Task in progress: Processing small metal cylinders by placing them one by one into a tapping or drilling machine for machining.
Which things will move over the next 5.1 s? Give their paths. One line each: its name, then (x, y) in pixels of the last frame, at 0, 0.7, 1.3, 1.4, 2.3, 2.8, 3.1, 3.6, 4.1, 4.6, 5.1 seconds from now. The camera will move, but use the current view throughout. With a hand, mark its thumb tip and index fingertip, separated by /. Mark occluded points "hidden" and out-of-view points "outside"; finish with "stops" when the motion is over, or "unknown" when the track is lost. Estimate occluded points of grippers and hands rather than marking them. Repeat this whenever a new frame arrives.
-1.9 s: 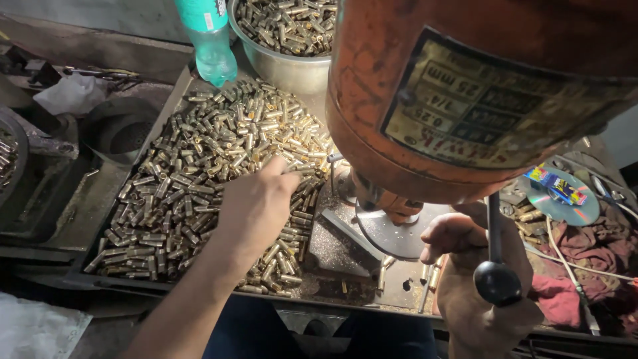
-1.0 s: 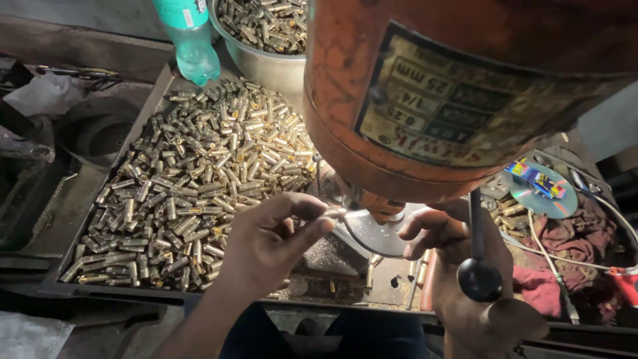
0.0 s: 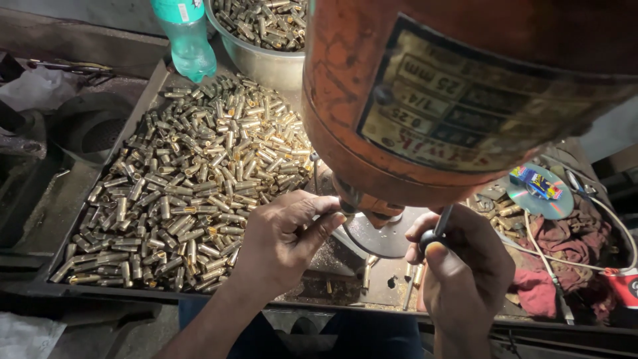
feed lever with black ball knob: (433, 242) (486, 285) (481, 284) (480, 283) (438, 252) (481, 281) (484, 280) (482, 281) (476, 279) (438, 255) (463, 272)
small brass cylinder: hidden hidden (305, 211) (328, 214) (339, 207) (337, 210) hidden hidden hidden hidden hidden
left hand: (339, 220)/(336, 206) (258, 194)/(258, 186) (311, 221)/(312, 204) (323, 222)/(322, 208) (337, 216)/(334, 203) (333, 216)/(332, 199) (267, 199)/(267, 200) (291, 219)/(291, 209) (332, 215)/(331, 200) stops
right hand: (444, 252)/(442, 211) (531, 322)/(451, 203) (538, 329)/(439, 205) (544, 335)/(441, 205) (449, 261)/(439, 211) (527, 318)/(441, 204) (529, 319)/(449, 202) (531, 325)/(444, 203) (536, 322)/(438, 203) (452, 265)/(432, 213) (500, 294)/(427, 212)

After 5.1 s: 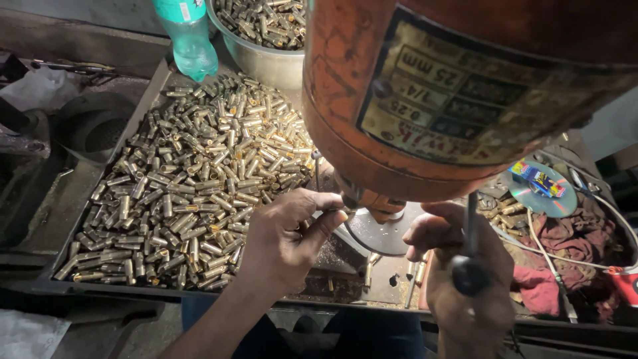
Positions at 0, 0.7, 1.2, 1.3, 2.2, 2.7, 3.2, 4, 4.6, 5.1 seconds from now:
feed lever with black ball knob: (470, 274) (487, 281) (486, 280) (485, 282) (445, 250) (496, 281) (490, 280) (480, 279) (442, 250) (491, 277)
small brass cylinder: hidden hidden hidden hidden hidden hidden hidden (344, 209) (344, 208) (327, 194)
left hand: (342, 217)/(338, 202) (269, 232)/(263, 216) (328, 219)/(331, 202) (337, 218)/(337, 202) (341, 217)/(340, 202) (270, 185)/(274, 186) (279, 229)/(279, 230) (341, 217)/(338, 203) (341, 215)/(337, 201) (315, 203)/(317, 191)
right hand: (508, 296)/(433, 213) (527, 309)/(448, 204) (544, 336)/(440, 204) (544, 334)/(441, 203) (458, 260)/(439, 210) (532, 306)/(450, 203) (527, 312)/(448, 203) (530, 306)/(435, 199) (450, 257)/(449, 204) (537, 306)/(456, 190)

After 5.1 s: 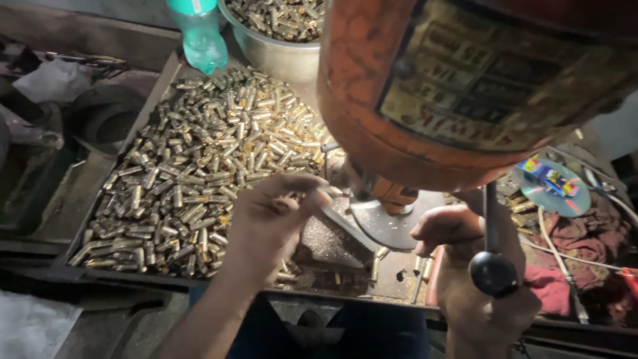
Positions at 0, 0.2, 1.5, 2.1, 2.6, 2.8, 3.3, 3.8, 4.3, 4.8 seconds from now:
feed lever with black ball knob: (493, 273) (497, 271) (470, 267) (463, 262) (490, 268) (491, 269) (485, 272) (484, 270) (446, 249) (484, 270)
left hand: (318, 199)/(320, 187) (289, 203)/(292, 199) (342, 209)/(338, 196) (345, 210)/(341, 196) (290, 202)/(292, 198) (280, 227)/(278, 228) (285, 225)/(289, 217) (337, 210)/(336, 193) stops
right hand: (540, 302)/(459, 187) (538, 297)/(466, 182) (489, 277)/(442, 191) (488, 269)/(452, 190) (538, 295)/(458, 184) (539, 296)/(455, 185) (525, 291)/(451, 190) (555, 320)/(449, 197) (462, 260)/(453, 198) (516, 280)/(451, 178)

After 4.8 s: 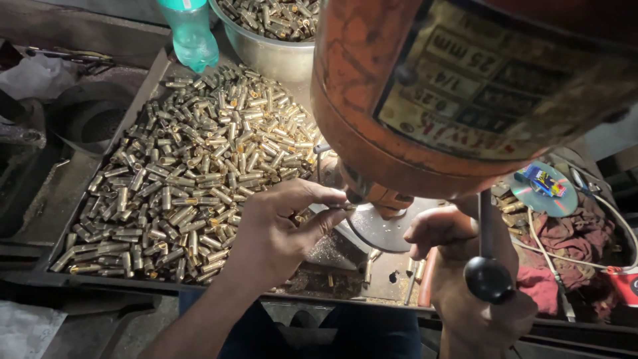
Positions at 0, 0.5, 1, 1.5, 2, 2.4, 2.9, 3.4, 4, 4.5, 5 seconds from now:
feed lever with black ball knob: (488, 278) (491, 276) (492, 279) (493, 279) (467, 271) (444, 251) (488, 277) (493, 275) (489, 278) (471, 274) (441, 247)
small brass cylinder: hidden hidden hidden (315, 211) (344, 204) (345, 205) (324, 189) hidden hidden hidden hidden
small brass cylinder: hidden hidden hidden hidden hidden hidden hidden hidden (323, 208) (341, 205) (343, 207)
left hand: (339, 215)/(341, 199) (296, 232)/(297, 223) (286, 254)/(286, 239) (312, 219)/(313, 201) (338, 215)/(336, 198) (340, 214)/(338, 198) (307, 197)/(312, 186) (275, 207)/(274, 211) (319, 210)/(319, 196) (337, 212)/(335, 197) (339, 214)/(335, 200)
right hand: (522, 290)/(454, 184) (542, 303)/(456, 184) (543, 305)/(455, 188) (564, 328)/(456, 194) (490, 282)/(448, 196) (454, 254)/(457, 206) (532, 300)/(454, 190) (547, 304)/(456, 190) (568, 336)/(452, 189) (488, 287)/(443, 194) (449, 252)/(446, 204)

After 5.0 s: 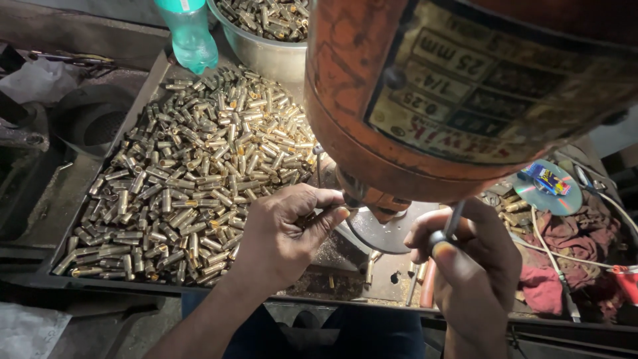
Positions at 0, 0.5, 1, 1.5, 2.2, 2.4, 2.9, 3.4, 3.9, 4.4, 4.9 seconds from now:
feed lever with black ball knob: (445, 245) (494, 276) (494, 275) (488, 276) (488, 275) (464, 266) (440, 241) (494, 275) (489, 276) (489, 275) (478, 271)
small brass cylinder: hidden hidden hidden hidden hidden hidden hidden hidden hidden (318, 200) (349, 204)
left hand: (342, 214)/(338, 200) (287, 185)/(291, 184) (274, 230)/(280, 235) (274, 234)/(274, 236) (344, 212)/(339, 199) (345, 213)/(339, 199) (345, 214)/(339, 200) (273, 172)/(278, 178) (265, 213)/(267, 216) (311, 207)/(311, 194) (345, 212)/(341, 198)
right hand: (453, 250)/(449, 203) (544, 304)/(456, 183) (542, 307)/(457, 184) (535, 301)/(453, 191) (552, 327)/(449, 194) (481, 279)/(447, 195) (451, 250)/(452, 193) (535, 301)/(457, 187) (535, 303)/(455, 190) (553, 321)/(452, 195) (511, 284)/(447, 190)

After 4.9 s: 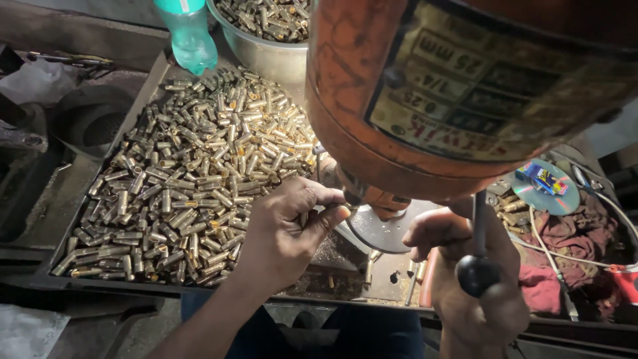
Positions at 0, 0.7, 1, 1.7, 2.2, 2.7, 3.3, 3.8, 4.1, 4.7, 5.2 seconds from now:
feed lever with black ball knob: (477, 275) (451, 257) (494, 285) (463, 319) (494, 306) (489, 311) (479, 292) (440, 263) (450, 272) (491, 290) (489, 291)
left hand: (343, 215)/(339, 200) (344, 218)/(341, 203) (340, 220)/(342, 204) (259, 26)/(259, 23) (248, 125)/(250, 120) (257, 124)/(257, 124) (332, 223)/(331, 207) (333, 222)/(331, 206) (333, 223)/(332, 206) (284, 261)/(279, 243) (284, 278)/(281, 261)
right hand: (510, 289)/(446, 192) (464, 260)/(445, 207) (526, 293)/(457, 213) (435, 299)/(422, 256) (562, 349)/(452, 219) (588, 336)/(439, 219) (526, 322)/(471, 196) (449, 271)/(453, 210) (460, 268)/(459, 206) (505, 311)/(454, 194) (539, 332)/(460, 211)

